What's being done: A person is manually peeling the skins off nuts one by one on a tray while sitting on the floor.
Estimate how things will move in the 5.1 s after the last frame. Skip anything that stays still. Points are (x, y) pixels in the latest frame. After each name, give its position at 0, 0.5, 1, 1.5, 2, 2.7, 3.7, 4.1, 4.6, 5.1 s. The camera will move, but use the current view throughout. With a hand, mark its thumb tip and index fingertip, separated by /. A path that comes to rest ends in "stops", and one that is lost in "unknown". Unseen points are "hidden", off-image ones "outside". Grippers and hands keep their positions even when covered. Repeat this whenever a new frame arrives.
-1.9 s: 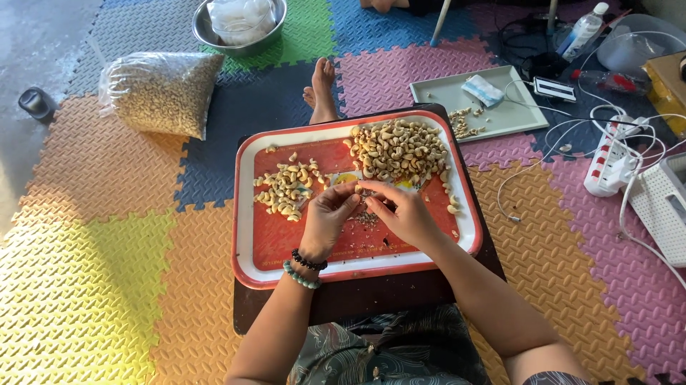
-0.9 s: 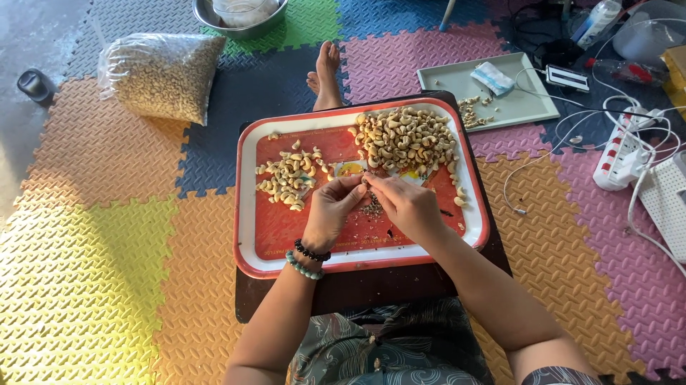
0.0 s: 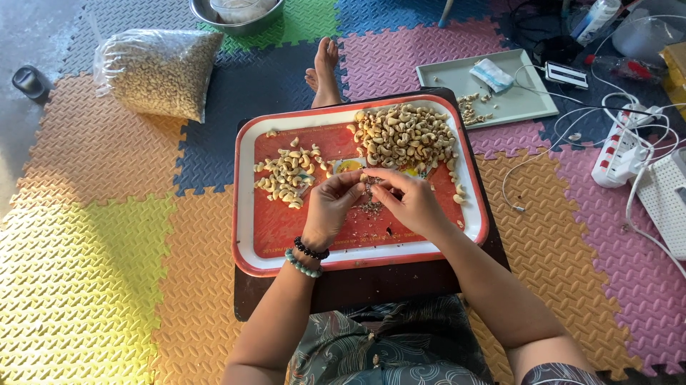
left hand: (362, 185)/(361, 174) (364, 184)/(362, 174) (360, 180)/(365, 175) (357, 177)/(363, 175) (358, 179)/(363, 178) (359, 179)/(363, 179) (377, 195)/(386, 182) (355, 179)/(358, 168) (360, 184)/(360, 167) (365, 184)/(362, 170)
right hand: (374, 187)/(364, 170) (376, 183)/(367, 170) (383, 177)/(371, 161) (381, 179)/(370, 167) (377, 182)/(366, 174) (382, 181)/(369, 172) (381, 195)/(381, 153) (383, 174)/(375, 155) (373, 184)/(366, 165) (374, 183)/(367, 169)

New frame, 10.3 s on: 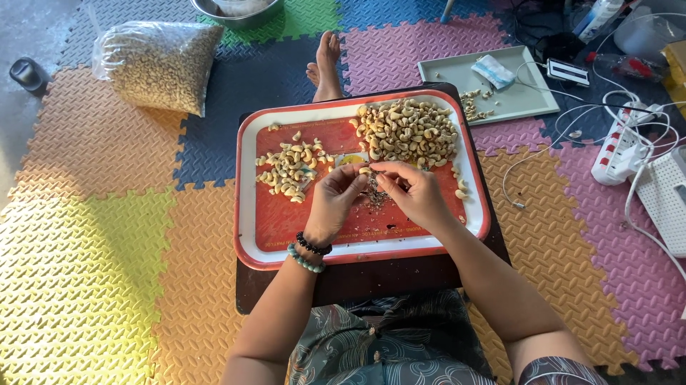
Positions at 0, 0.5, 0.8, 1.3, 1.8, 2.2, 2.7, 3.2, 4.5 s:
left hand: (365, 176)/(365, 168) (365, 176)/(363, 167) (366, 176)/(364, 169) (364, 176)/(363, 171) (366, 177)/(364, 171) (364, 176)/(365, 171) (362, 173)/(365, 169) (358, 172)/(365, 168) (373, 191)/(375, 172)
right hand: (378, 175)/(373, 165) (377, 179)/(369, 165) (377, 179)/(368, 168) (380, 175)/(369, 166) (377, 178)/(366, 171) (377, 178)/(367, 169) (377, 177)/(366, 166) (380, 177)/(368, 168) (376, 188)/(380, 151)

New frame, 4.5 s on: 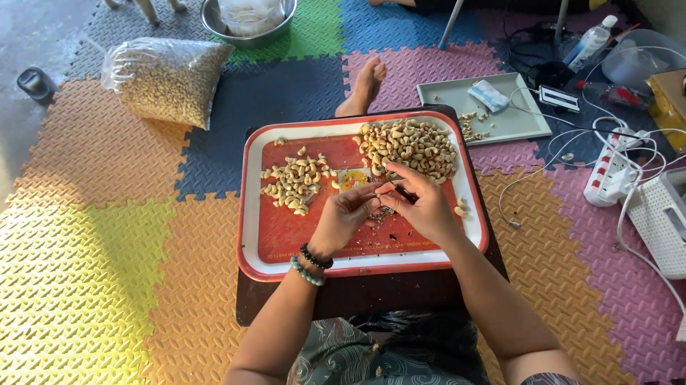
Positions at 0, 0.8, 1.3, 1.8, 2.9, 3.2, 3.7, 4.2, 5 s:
left hand: (376, 203)/(378, 184) (363, 185)/(365, 181) (371, 194)/(369, 184) (367, 191)/(364, 180) (374, 190)/(368, 184) (371, 190)/(367, 183) (371, 188)/(368, 181) (372, 191)/(369, 185) (373, 194)/(367, 186)
right hand: (380, 200)/(385, 164) (384, 188)/(382, 167) (380, 192)/(374, 174) (378, 193)/(371, 176) (380, 190)/(374, 174) (381, 192)/(375, 177) (386, 186)/(377, 174) (379, 190)/(373, 174) (381, 194)/(373, 177)

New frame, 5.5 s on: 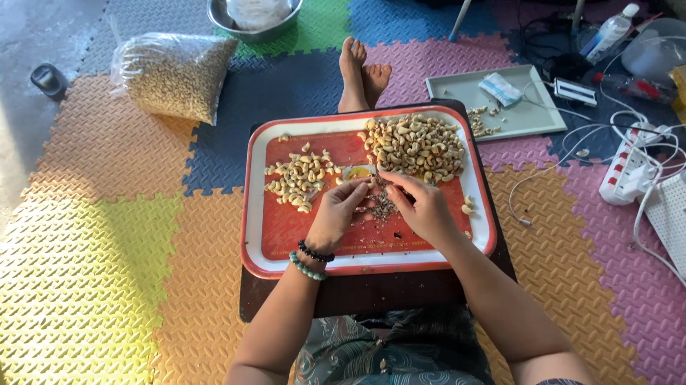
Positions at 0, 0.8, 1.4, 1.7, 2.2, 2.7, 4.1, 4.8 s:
small dark-handled peeling knife: (405, 194) (480, 175) (435, 182) (408, 188) (407, 190) (402, 196) (401, 198) (400, 202)
left hand: (367, 183)/(373, 179) (337, 176)/(338, 161) (371, 189)/(374, 175) (381, 201)/(381, 187) (374, 191)/(374, 184) (370, 187)/(371, 185) (374, 195)/(369, 189) (375, 196)/(368, 190)
right hand: (391, 186)/(382, 171) (463, 181)/(470, 147) (416, 189)/(423, 152) (382, 192)/(392, 156) (394, 184)/(391, 161) (386, 189)/(378, 179) (385, 194)/(377, 182) (385, 195)/(377, 185)

